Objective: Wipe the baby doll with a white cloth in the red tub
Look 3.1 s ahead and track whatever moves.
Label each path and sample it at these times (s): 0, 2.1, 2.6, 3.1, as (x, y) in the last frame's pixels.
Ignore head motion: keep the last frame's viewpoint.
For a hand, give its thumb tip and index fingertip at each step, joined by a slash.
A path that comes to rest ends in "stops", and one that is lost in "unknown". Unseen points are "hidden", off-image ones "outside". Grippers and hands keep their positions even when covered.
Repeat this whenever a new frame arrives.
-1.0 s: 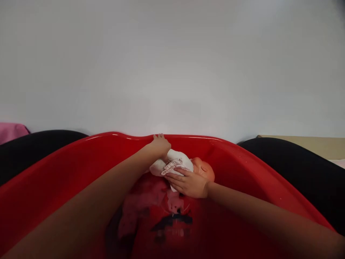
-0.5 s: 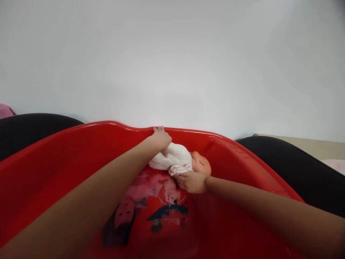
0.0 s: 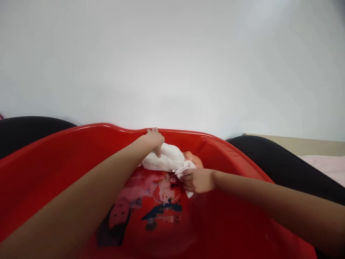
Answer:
white washcloth: (185, 173) (172, 175) (180, 167) (172, 168)
right hand: (188, 188)/(185, 193) (175, 167)/(173, 167) (186, 162)/(188, 162) (165, 176)/(164, 177)

